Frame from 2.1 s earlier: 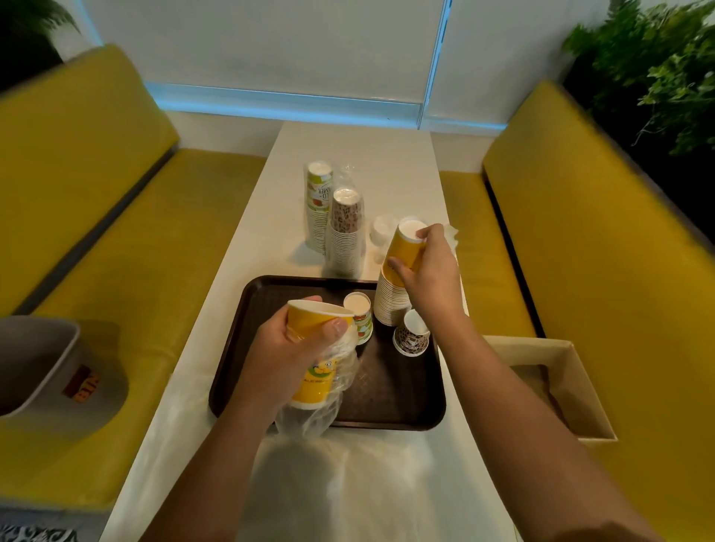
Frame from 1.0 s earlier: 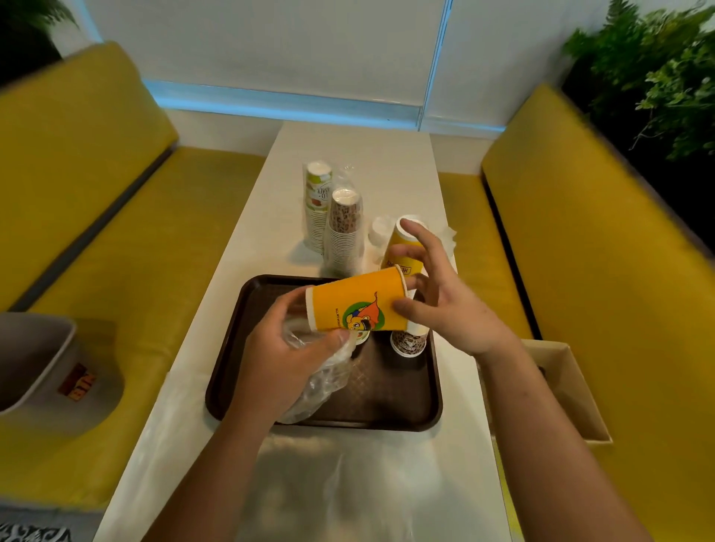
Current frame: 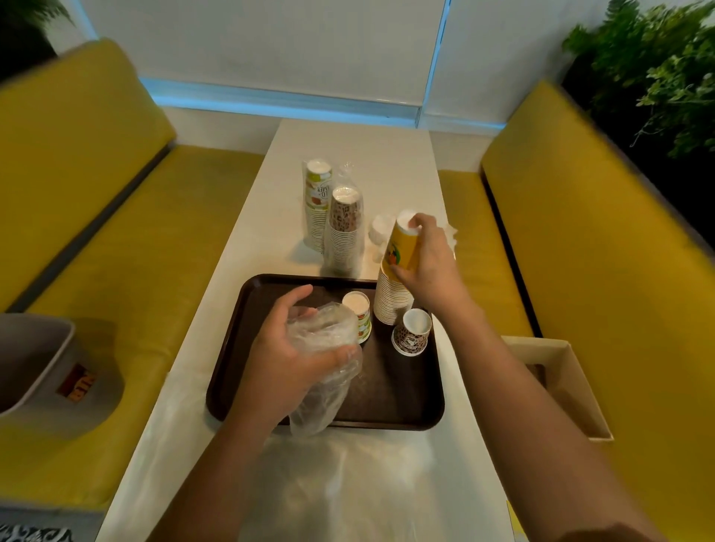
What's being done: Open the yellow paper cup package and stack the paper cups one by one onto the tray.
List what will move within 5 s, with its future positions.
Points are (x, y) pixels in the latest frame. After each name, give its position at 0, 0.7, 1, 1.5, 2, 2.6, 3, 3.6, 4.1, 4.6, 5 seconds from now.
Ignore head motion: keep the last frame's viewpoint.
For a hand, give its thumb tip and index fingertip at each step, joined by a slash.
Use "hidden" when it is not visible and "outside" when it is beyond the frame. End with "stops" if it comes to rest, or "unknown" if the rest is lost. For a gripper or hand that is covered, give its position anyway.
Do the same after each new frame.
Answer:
clear plastic cup sleeve: (324, 364) (363, 358) (374, 368) (380, 367) (355, 404) (331, 414) (343, 432) (338, 452) (341, 469) (349, 477) (341, 475)
left hand: (358, 351)/(314, 284) (364, 327)/(354, 317) (391, 368)/(380, 341) (367, 396)/(362, 389) (300, 466)/(289, 438) (206, 441)/(210, 426) (218, 449)/(224, 438) (204, 460)/(204, 453) (363, 528)/(361, 476) (339, 535)/(335, 476) (295, 519)/(287, 464)
right hand: (390, 266)/(411, 221) (357, 408)/(383, 323) (388, 408)/(388, 352) (465, 375)/(453, 379) (477, 409)/(468, 424) (424, 432)/(415, 447) (429, 440)/(428, 460) (459, 462)/(466, 473) (384, 510)/(384, 474) (373, 511)/(375, 462) (376, 510)/(386, 459)

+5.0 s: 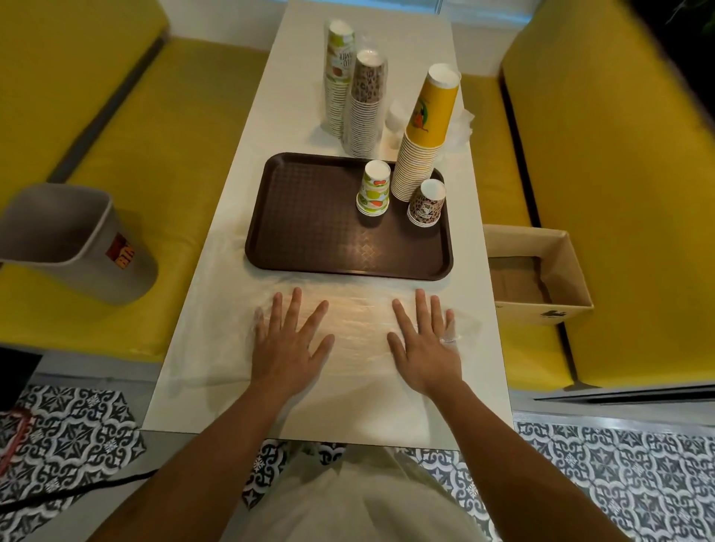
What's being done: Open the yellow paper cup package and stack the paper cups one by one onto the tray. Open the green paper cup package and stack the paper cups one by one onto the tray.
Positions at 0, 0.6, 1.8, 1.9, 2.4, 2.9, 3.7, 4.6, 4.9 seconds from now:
clear plastic cup sleeve: (357, 332) (342, 328) stops
sleeved stack of green fruit-print cups: (338, 78) (338, 78) (338, 78) (338, 78) (338, 78) (338, 78) (331, 82) (311, 125) (347, 178)
left hand: (329, 334)/(319, 299) (283, 334)/(270, 299) (290, 322)/(276, 313) (289, 316)/(279, 310) (279, 207)/(270, 204) (267, 148)/(261, 139) (273, 157)/(275, 154) (240, 63)/(258, 91) (330, 104)/(306, 108)
right hand: (393, 332)/(402, 298) (397, 329)/(407, 297) (399, 310)/(399, 306) (400, 309)/(398, 305) (363, 189)/(366, 168) (322, 48)/(332, 1) (324, 51)/(319, 28) (342, 128)/(370, 121) (370, 210)/(402, 157)

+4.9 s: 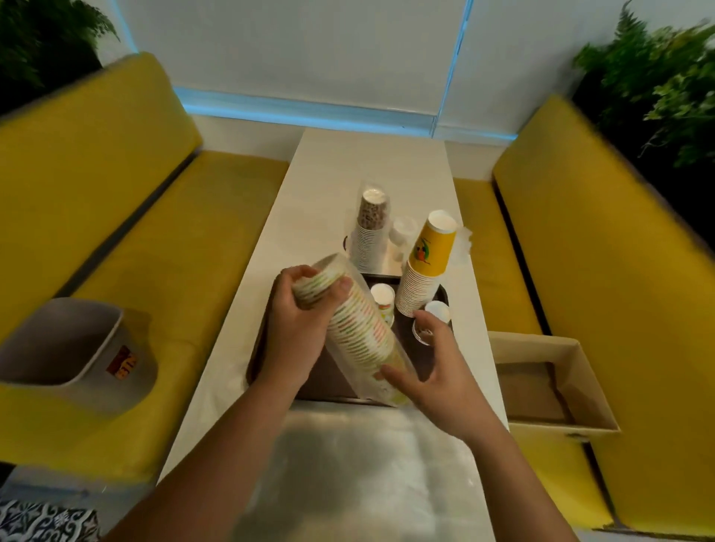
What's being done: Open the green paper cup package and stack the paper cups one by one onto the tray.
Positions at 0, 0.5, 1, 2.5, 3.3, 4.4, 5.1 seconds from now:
sleeved stack of green fruit-print cups: (355, 327) (420, 365) (433, 369) (412, 354) (422, 333) (403, 363) (375, 373)
left hand: (341, 277)/(318, 269) (400, 354)/(416, 345) (403, 330)/(408, 325) (430, 290)/(419, 291) (464, 327)/(434, 302) (440, 346)/(398, 275) (409, 363)/(388, 285)
right hand: (378, 369)/(410, 311) (416, 425)/(430, 346) (435, 431)/(445, 347) (412, 424)/(408, 372) (423, 407)/(414, 363) (448, 333)/(440, 303) (470, 275)/(471, 236)

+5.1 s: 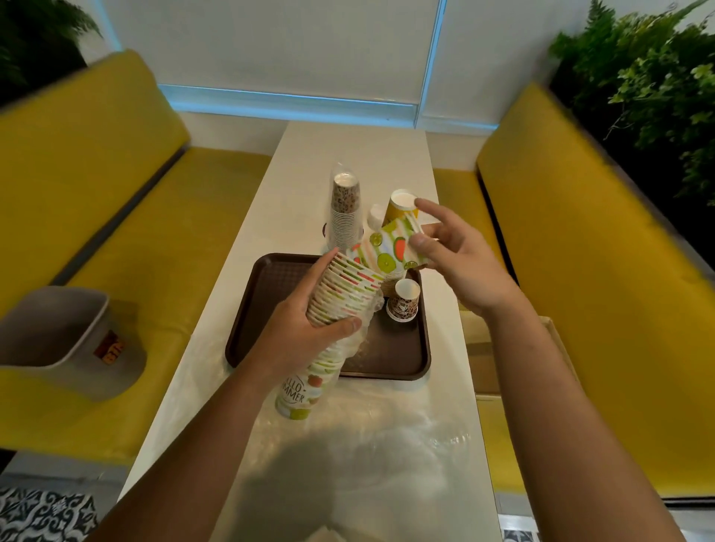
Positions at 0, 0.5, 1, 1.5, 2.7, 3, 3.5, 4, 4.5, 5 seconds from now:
sleeved stack of green fruit-print cups: (330, 332) (315, 314) (266, 315) (270, 310) (290, 342) (280, 344) (276, 341) (271, 329) (278, 326) (291, 331)
green fruit-print paper cup: (391, 248) (376, 257) (355, 261) (348, 282) (346, 299) (346, 299) hidden hidden hidden hidden
green fruit-print paper cup: hidden hidden hidden hidden (326, 260) (336, 262) (339, 276) (355, 248) (345, 274) (339, 278)
left hand: (357, 319)/(336, 248) (339, 284)/(304, 224) (290, 284)/(256, 235) (291, 281)/(262, 236) (326, 324)/(306, 259) (315, 324)/(292, 259) (307, 309)/(278, 256) (299, 296)/(273, 251) (305, 296)/(281, 253) (324, 313)/(303, 259)
right hand: (411, 237)/(415, 204) (364, 285)/(371, 239) (342, 269)/(364, 238) (345, 296)/(351, 270) (348, 241)/(340, 247) (371, 245)/(376, 250) (332, 301)/(353, 235) (344, 261)/(364, 233) (345, 279)/(353, 265) (323, 272)/(321, 283)

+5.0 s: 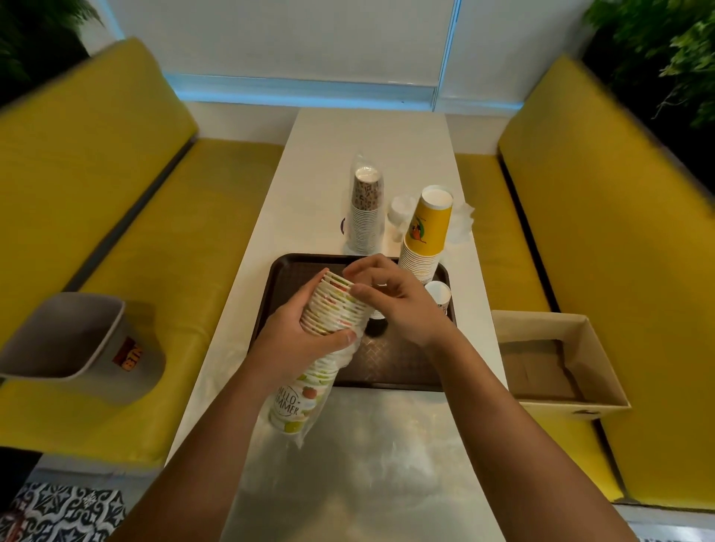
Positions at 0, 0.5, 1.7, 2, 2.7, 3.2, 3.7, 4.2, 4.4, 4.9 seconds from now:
sleeved stack of green fruit-print cups: (320, 351) (322, 366) (299, 357) (301, 344) (320, 344) (365, 461) (373, 475) (390, 476) (387, 469) (365, 420)
green fruit-print paper cup: hidden hidden (395, 252) (385, 254) (379, 284) stops
left hand: (356, 332)/(329, 269) (364, 351)/(341, 285) (334, 322)/(303, 266) (332, 310)/(301, 260) (342, 308)/(325, 287) (357, 363)/(354, 363) unknown
right hand: (353, 285)/(350, 296) (351, 304)/(348, 314) (376, 274)/(404, 223) (371, 271)/(389, 232) (349, 269)/(342, 261) (381, 362)/(349, 360) (389, 389)/(361, 375) (402, 401)/(396, 355) (401, 375)/(384, 375) (434, 278)/(425, 283)

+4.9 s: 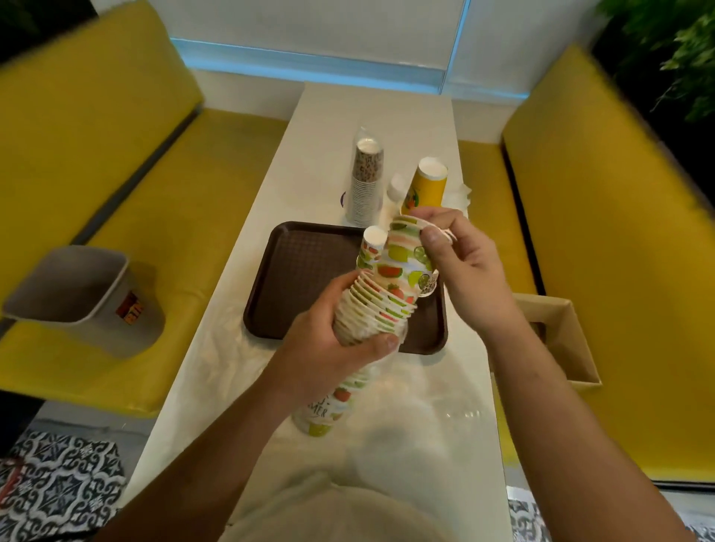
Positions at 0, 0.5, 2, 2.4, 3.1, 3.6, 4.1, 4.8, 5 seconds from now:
sleeved stack of green fruit-print cups: (350, 351) (320, 291) (316, 305) (306, 303) (302, 304) (306, 298) (324, 267) (346, 244) (329, 248)
green fruit-print paper cup: (404, 259) (374, 239) (365, 248) (365, 248) (365, 248) hidden hidden hidden hidden
green fruit-print paper cup: hidden hidden (350, 213) (361, 222) (394, 199) (369, 241) (380, 224) stops
left hand: (396, 337)/(372, 276) (348, 256)/(319, 224) (349, 284)/(328, 239) (339, 270)/(310, 227) (331, 268)/(304, 229) (333, 262)/(304, 227) (316, 191)/(310, 203) (386, 236)/(361, 208) (360, 223)/(316, 182)
right hand: (421, 231)/(412, 235) (367, 278)/(393, 192) (377, 198)/(363, 201) (382, 235)/(408, 191) (376, 216)/(408, 181) (367, 238)/(371, 226) (312, 299)/(330, 251) (340, 278)/(352, 227) (341, 275)/(349, 213)

